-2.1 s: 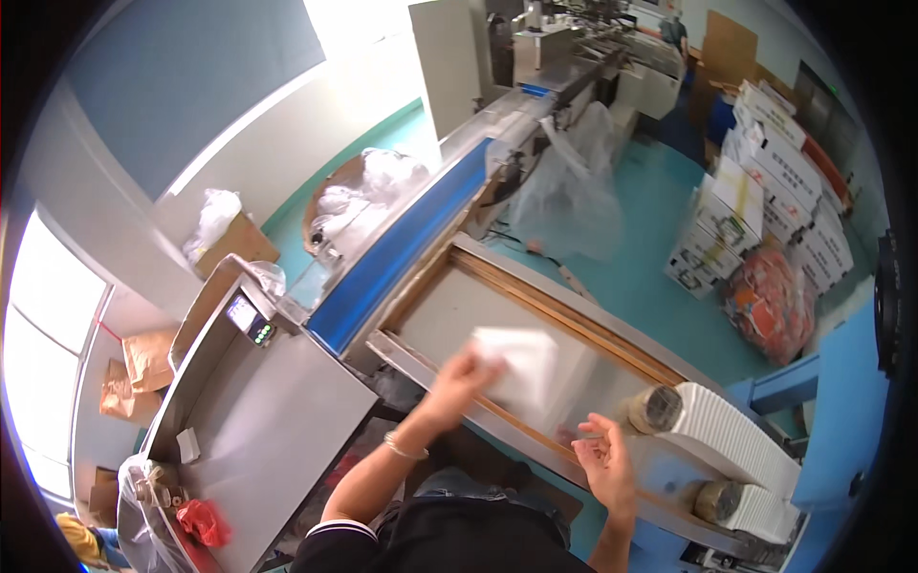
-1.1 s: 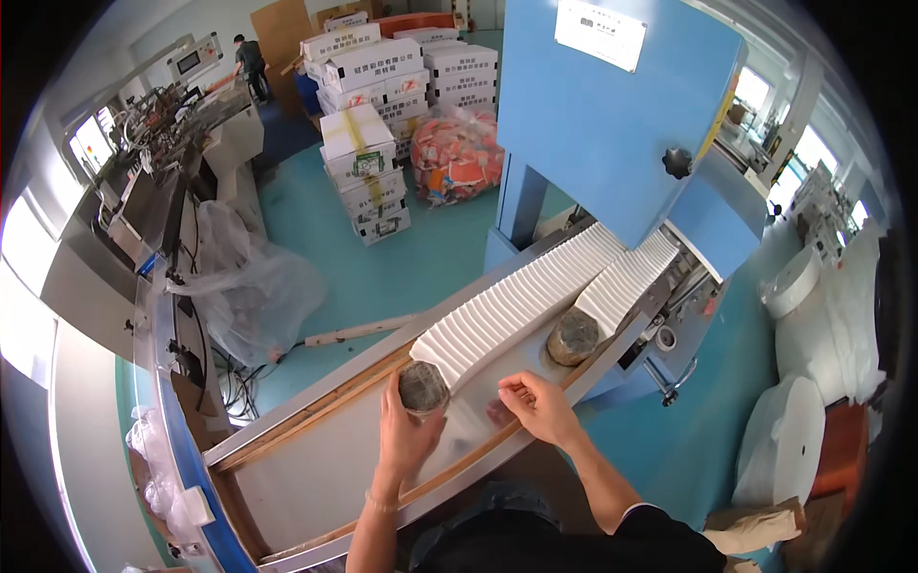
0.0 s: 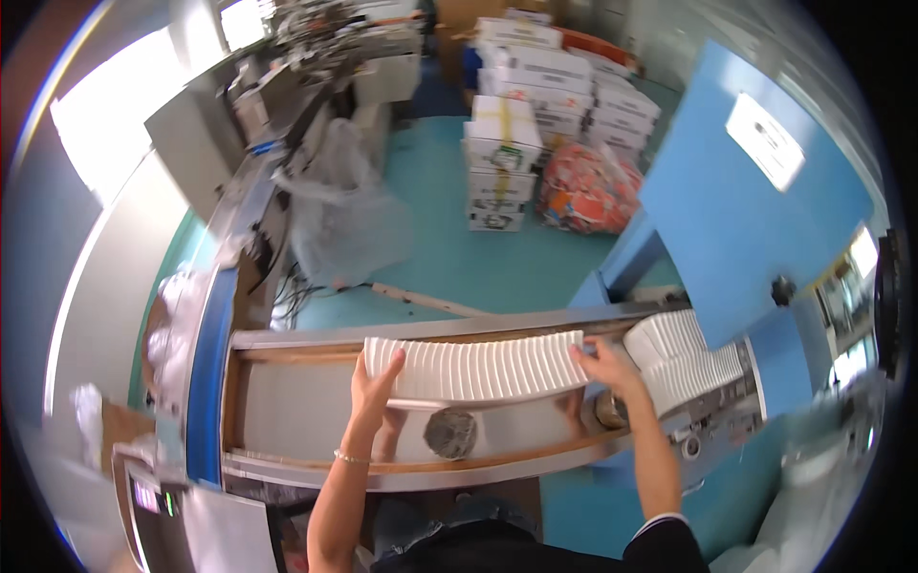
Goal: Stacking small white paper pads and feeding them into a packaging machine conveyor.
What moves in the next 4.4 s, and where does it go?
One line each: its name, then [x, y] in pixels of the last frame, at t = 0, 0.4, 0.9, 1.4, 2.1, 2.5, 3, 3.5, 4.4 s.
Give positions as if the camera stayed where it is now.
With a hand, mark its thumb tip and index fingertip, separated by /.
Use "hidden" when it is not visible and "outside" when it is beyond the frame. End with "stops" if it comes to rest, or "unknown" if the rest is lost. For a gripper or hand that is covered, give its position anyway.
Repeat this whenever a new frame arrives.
long row of white paper pads: [476, 368] [408, 363] outside outside outside outside outside outside [209, 563]
small white paper pad: hidden hidden hidden [145, 570] [61, 459] stops
small white paper pad: hidden hidden hidden hidden [216, 481] [189, 411] stops
small white paper pad: hidden hidden hidden hidden hidden [228, 514] [195, 436] stops
small white paper pad: hidden hidden hidden hidden hidden hidden [226, 511] [195, 432] [195, 432]
small white paper pad: hidden hidden hidden hidden hidden hidden hidden [220, 515] [183, 394]
left hand: [405, 355]/[395, 350] [342, 376]/[323, 354] outside outside outside outside outside outside outside
right hand: [570, 356]/[578, 340] [512, 347]/[518, 324] [243, 539]/[235, 502] [227, 519]/[236, 517] [225, 491]/[231, 491] [226, 508]/[237, 512] [221, 510]/[231, 509] [219, 515]/[230, 514] [217, 488]/[226, 491]

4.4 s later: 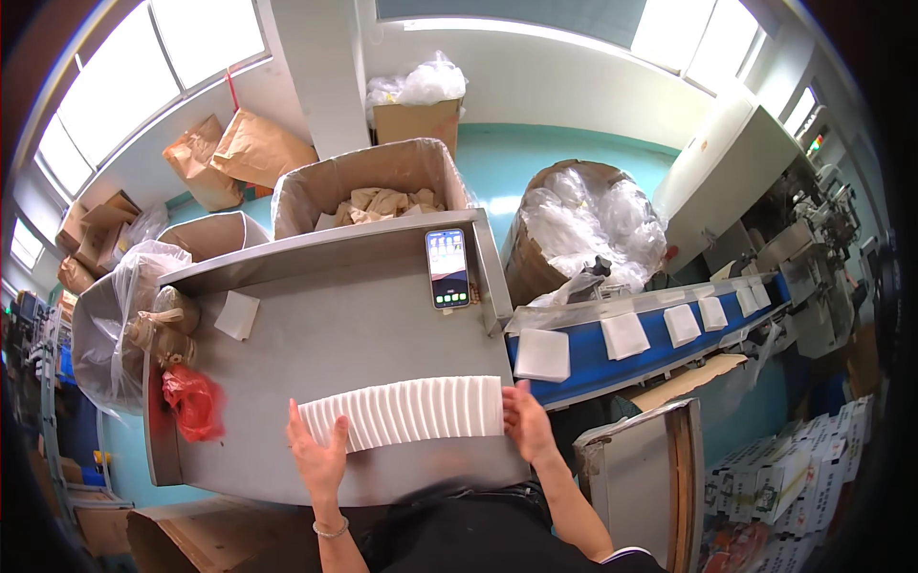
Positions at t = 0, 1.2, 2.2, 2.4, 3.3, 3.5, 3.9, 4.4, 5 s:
long row of white paper pads: [404, 410] [411, 407] [423, 404] [419, 406] [419, 405] [417, 406] [414, 407] [409, 407] [421, 410]
small white paper pad: hidden [494, 396] [686, 313] [686, 313] [686, 313] [686, 313] hidden hidden hidden
small white paper pad: hidden hidden [536, 354] [678, 313] [678, 313] [678, 313] [678, 313] [678, 313] hidden
small white paper pad: hidden hidden hidden [488, 392] [618, 327] stops
small white paper pad: hidden hidden hidden hidden [511, 381] [707, 296] stops
small white paper pad: hidden hidden hidden hidden hidden [497, 386] [699, 291] stops
small white paper pad: hidden hidden hidden hidden hidden hidden [512, 378] [603, 340] [603, 340]
small white paper pad: hidden hidden hidden hidden hidden hidden hidden [490, 402] [717, 287]
left hand: [341, 418]/[290, 402] [371, 417]/[313, 392] [389, 418]/[332, 388] [390, 419]/[334, 388] [381, 417]/[331, 388] [347, 406]/[332, 391] [346, 406]/[346, 395] [377, 409]/[335, 388] [404, 414]/[354, 383]
right hand: [512, 390]/[501, 391] [488, 390]/[484, 391] [519, 385]/[511, 385] [477, 397]/[481, 390] [509, 397]/[504, 392] [491, 388]/[489, 385] [509, 393]/[502, 390] [488, 405]/[481, 402] [486, 405]/[472, 406]

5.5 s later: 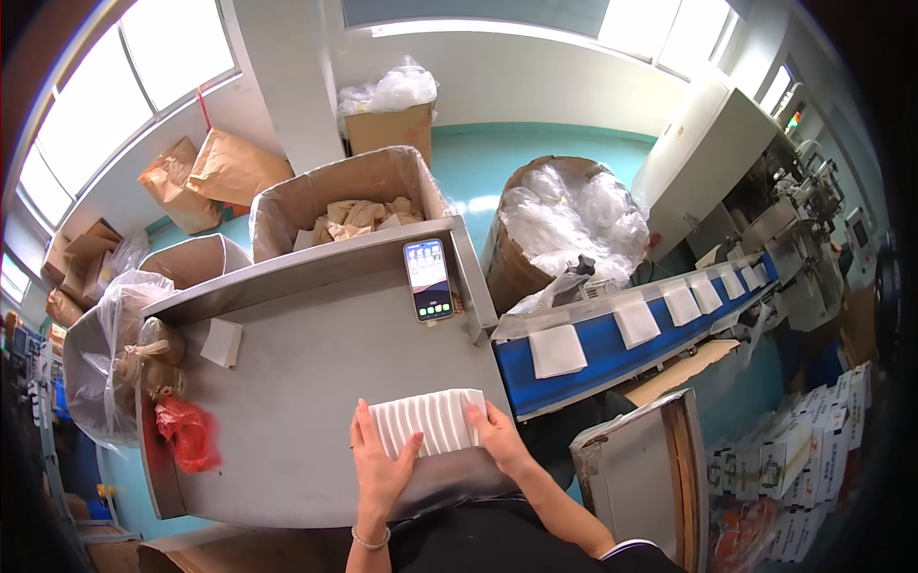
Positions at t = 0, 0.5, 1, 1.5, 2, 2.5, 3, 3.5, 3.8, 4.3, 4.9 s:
long row of white paper pads: [422, 423] [430, 424] [444, 423] [437, 425] [430, 424] [419, 426] [405, 423] [432, 418] [436, 418] [426, 420] [429, 421]
small white paper pad: [478, 415] [601, 334] [601, 334] [601, 334] [601, 334] hidden hidden hidden hidden hidden hidden
small white paper pad: hidden [478, 412] [684, 294] [684, 294] [684, 294] [684, 294] [684, 294] hidden hidden hidden hidden
small white paper pad: hidden hidden hidden [506, 374] [685, 298] [685, 298] [685, 298] [685, 298] hidden hidden hidden
small white paper pad: hidden hidden hidden hidden [483, 412] [655, 309] [655, 309] [655, 309] [655, 309] [655, 309] hidden
small white paper pad: hidden hidden hidden hidden hidden [464, 428] [461, 424] [565, 347] [565, 347] [565, 347] hidden
small white paper pad: hidden hidden hidden hidden hidden hidden hidden [464, 408] [493, 368] [645, 306] [645, 306]
small white paper pad: hidden hidden hidden hidden hidden hidden hidden hidden hidden [460, 417] [657, 301]
left hand: [415, 435]/[362, 403] [426, 438]/[371, 403] [435, 439]/[380, 401] [435, 436]/[378, 399] [437, 436]/[378, 400] [456, 443]/[383, 401] [436, 440]/[372, 397] [436, 428]/[399, 401] [442, 429]/[405, 404] [454, 437]/[400, 405] [456, 436]/[408, 403]
right hand: [469, 410]/[466, 404] [468, 411]/[470, 407] [492, 403]/[488, 398] [513, 395]/[504, 393] [490, 418]/[483, 415] [460, 423]/[448, 426] [469, 417]/[461, 423] [468, 409]/[461, 405] [497, 398]/[490, 395] [468, 421]/[459, 419] [465, 419]/[452, 422]

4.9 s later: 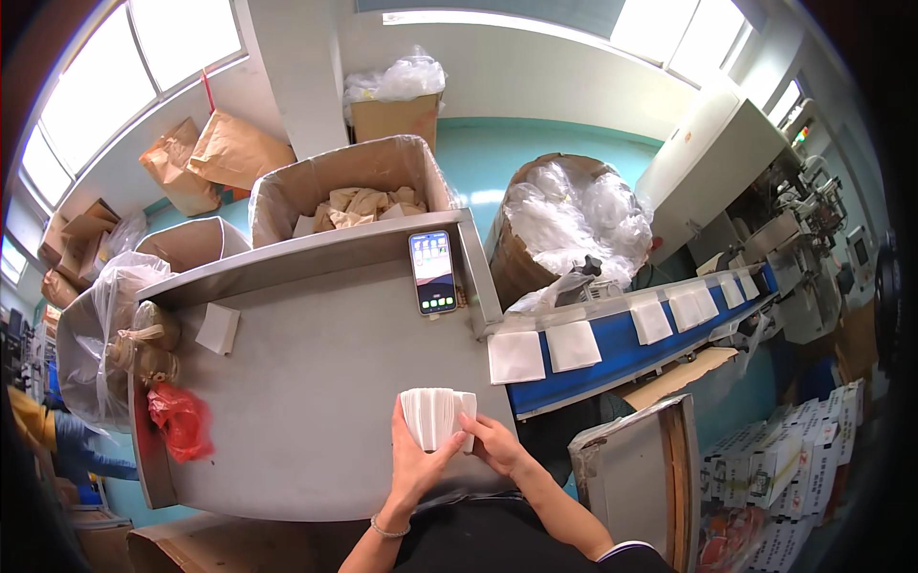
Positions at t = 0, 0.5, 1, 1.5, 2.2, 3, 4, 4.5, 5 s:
small white paper pad: [465, 420] [510, 357] [585, 344] [585, 344] [585, 344] hidden hidden hidden hidden
small white paper pad: hidden hidden [473, 410] [544, 355] [544, 355] [544, 355] hidden hidden hidden
small white paper pad: hidden hidden hidden [467, 419] [558, 349] [558, 349] hidden hidden hidden
small white paper pad: hidden hidden hidden hidden [440, 387] [570, 344] hidden hidden hidden
left hand: [454, 433]/[406, 398] [443, 428]/[404, 400] [455, 428]/[422, 400] [461, 430]/[435, 401] [412, 423]/[404, 412] [445, 440]/[437, 426] outside outside outside
right hand: [463, 415]/[450, 418] [503, 377]/[492, 375] [476, 413]/[468, 412] [467, 415]/[460, 413] [459, 391]/[452, 395] [477, 445]/[474, 440] outside outside outside

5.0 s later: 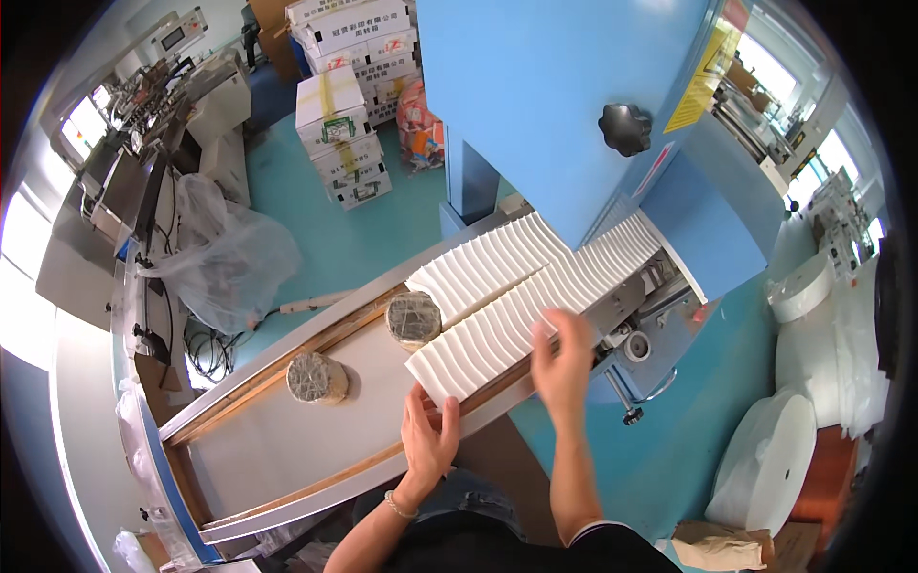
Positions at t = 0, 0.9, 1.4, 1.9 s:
long row of white paper pads: [495, 341] [455, 364] [294, 451] [308, 442]
tape-wrapped cylindrical weight: [316, 378] [316, 378] [316, 378] [324, 345]
left hand: [451, 398]/[427, 382] [414, 417]/[386, 392] [289, 472]/[256, 464] [296, 470]/[266, 459]
right hand: [536, 332]/[545, 318] [546, 316]/[556, 315] [342, 385]/[347, 347] [313, 350]/[330, 305]

